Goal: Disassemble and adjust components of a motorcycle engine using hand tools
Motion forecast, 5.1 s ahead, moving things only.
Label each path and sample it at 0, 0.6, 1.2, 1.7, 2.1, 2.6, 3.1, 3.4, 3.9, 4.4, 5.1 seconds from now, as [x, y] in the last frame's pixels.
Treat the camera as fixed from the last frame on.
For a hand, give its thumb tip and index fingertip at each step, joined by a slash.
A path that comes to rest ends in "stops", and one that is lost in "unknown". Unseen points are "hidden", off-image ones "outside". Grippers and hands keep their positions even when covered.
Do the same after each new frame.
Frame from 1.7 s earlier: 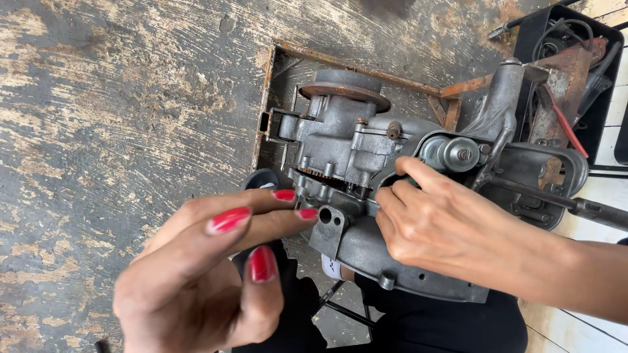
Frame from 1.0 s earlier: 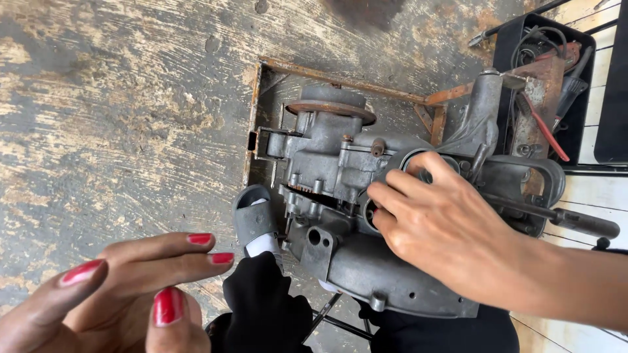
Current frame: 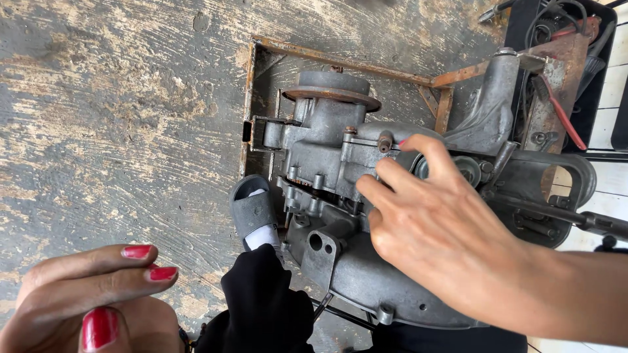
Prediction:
metal T-handle socket wrench: [549, 212] [549, 212] [498, 192] [543, 199] outside [513, 339] [472, 304] [467, 311] [472, 317] [459, 314] [483, 301]
left hand: [80, 302]/[150, 281] outside/[92, 348] [397, 229]/[392, 220] [383, 214]/[382, 199] [394, 208]/[392, 200] [290, 250]/[298, 218] [337, 277]/[340, 247] [352, 283]/[360, 251] outside/[508, 339] outside [415, 218]/[425, 124]
right hand: [389, 210]/[406, 229] [418, 222]/[416, 207] [498, 207]/[505, 179] [536, 211]/[540, 182] outside [474, 318]/[467, 311] [453, 294]/[448, 291] [447, 298]/[439, 297] [424, 296]/[424, 293] [431, 295]/[428, 289] [463, 292]/[460, 287]

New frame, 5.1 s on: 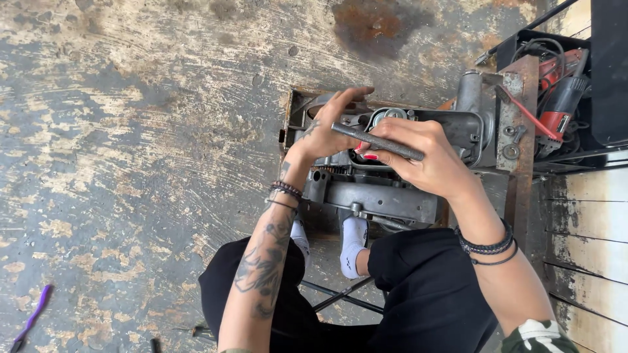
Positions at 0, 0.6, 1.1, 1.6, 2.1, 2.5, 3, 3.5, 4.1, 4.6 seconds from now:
metal T-handle socket wrench: [376, 142] [375, 149] [380, 145] [380, 148] [375, 156] [362, 153] [369, 141] [386, 143] [364, 150] [336, 165]
left hand: [374, 151]/[371, 90] [375, 141]/[356, 84] [381, 141]/[349, 84] [382, 141]/[347, 86] [384, 140]/[348, 86] [371, 146]/[348, 97] [393, 160]/[378, 112] [382, 147]/[387, 123] [381, 122]/[366, 41] [361, 157]/[359, 141]
right hand: [372, 148]/[372, 146] [367, 151]/[362, 152] [362, 152]/[364, 150] [365, 152]/[367, 150] [361, 159]/[366, 156] [357, 157]/[363, 152] [365, 149]/[373, 143] [398, 147]/[397, 143] [378, 175]/[353, 155] [332, 182]/[335, 155]

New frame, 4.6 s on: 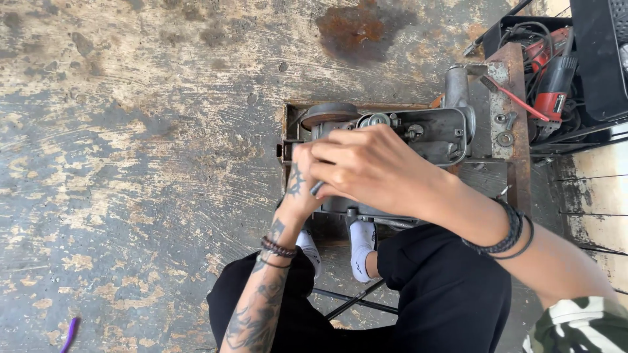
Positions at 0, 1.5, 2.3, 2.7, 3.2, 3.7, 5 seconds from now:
metal T-handle socket wrench: [326, 178] [341, 152] [350, 165] [340, 158] [353, 159] [333, 139] [349, 158]
right hand: [324, 194]/[323, 169] [364, 139]/[311, 135] [359, 172]/[335, 144] [345, 152]/[302, 134] [364, 139]/[323, 133] [343, 146]/[304, 127] [358, 170]/[330, 145]

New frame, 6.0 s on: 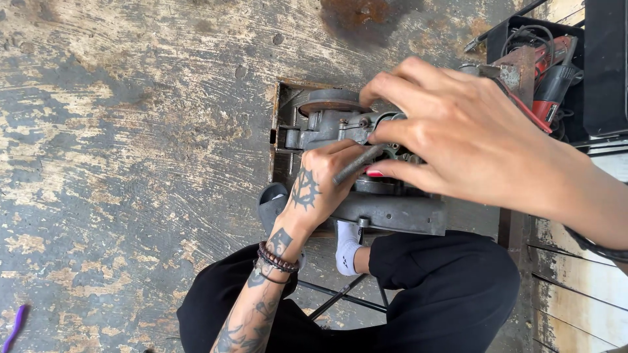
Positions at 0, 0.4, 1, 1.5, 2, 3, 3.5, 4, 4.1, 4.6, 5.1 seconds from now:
metal T-handle socket wrench: [365, 161] [363, 171] [360, 161] [362, 160] [367, 156] [355, 161] [369, 159] [342, 150] [339, 149] [342, 154] [344, 158]
left hand: [367, 164]/[366, 160] [361, 164]/[360, 157] [367, 165]/[360, 168] [370, 163]/[368, 148] [371, 165]/[357, 158] [359, 170]/[349, 170] [370, 163]/[359, 163] [353, 171]/[338, 179] [359, 169]/[346, 175] [357, 165]/[344, 163] [353, 173]/[346, 178]
right hand: [375, 170]/[379, 129] [372, 168]/[351, 142] [375, 171]/[361, 129] [390, 169]/[371, 129] [388, 184]/[356, 151] [362, 158]/[335, 127] [394, 190]/[351, 151] [375, 145]/[370, 157] [374, 143]/[346, 133] [391, 145]/[333, 173] [342, 179]/[362, 147]

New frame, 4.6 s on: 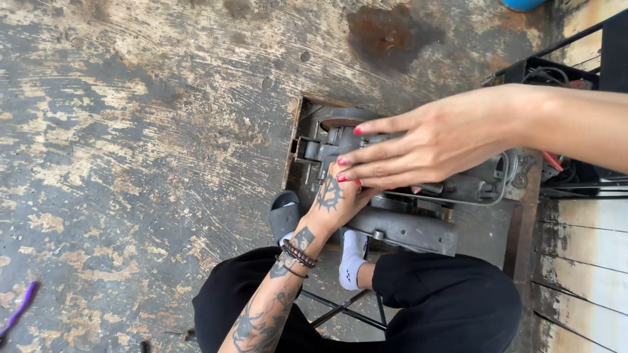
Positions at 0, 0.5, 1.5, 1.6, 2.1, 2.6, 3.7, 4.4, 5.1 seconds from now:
metal T-handle socket wrench: [364, 171] [366, 175] [362, 171] [362, 165] hidden hidden [367, 156] [369, 176] [362, 183]
left hand: [374, 183]/[363, 179] [370, 190]/[363, 194] [372, 183]/[370, 186] [370, 182]/[365, 185] [379, 176]/[375, 157] [363, 167]/[362, 151] [365, 161]/[353, 176] [370, 179]/[364, 180] [374, 174]/[373, 172]
right hand: [414, 167]/[360, 187] [365, 193]/[385, 166] [360, 179]/[389, 176] [362, 174]/[388, 178] [405, 215]/[354, 192] [384, 208]/[363, 182] [358, 173]/[380, 159] [363, 209]/[392, 181] [343, 196]/[381, 163]

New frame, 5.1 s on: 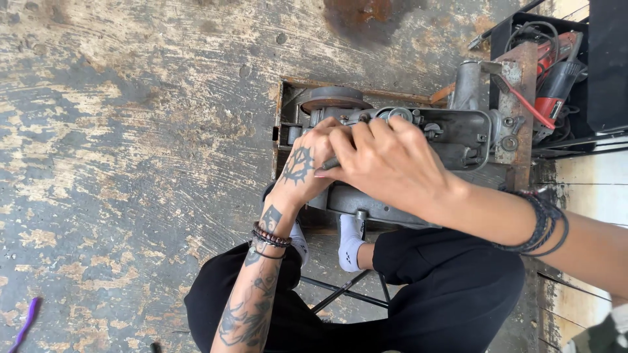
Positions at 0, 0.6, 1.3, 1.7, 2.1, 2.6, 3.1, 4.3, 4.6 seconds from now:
metal T-handle socket wrench: [336, 162] [328, 143] [349, 94] [367, 110] [365, 111] [381, 72] [338, 62] [272, 58] [275, 56]
left hand: [349, 151]/[349, 149] [365, 143]/[363, 134] [353, 95]/[357, 85] [369, 96]/[361, 100] [367, 99]/[356, 100] [393, 80]/[376, 66] [366, 67]/[349, 53] [301, 61]/[288, 45] [303, 58]/[289, 46]
right hand: [316, 177]/[350, 138] [396, 167]/[419, 87] [576, 280]/[564, 281] [425, 282]/[422, 277] [392, 195]/[392, 192] [399, 209]/[404, 210] [518, 275]/[522, 273] [422, 142]/[412, 142] [421, 141]/[414, 142]

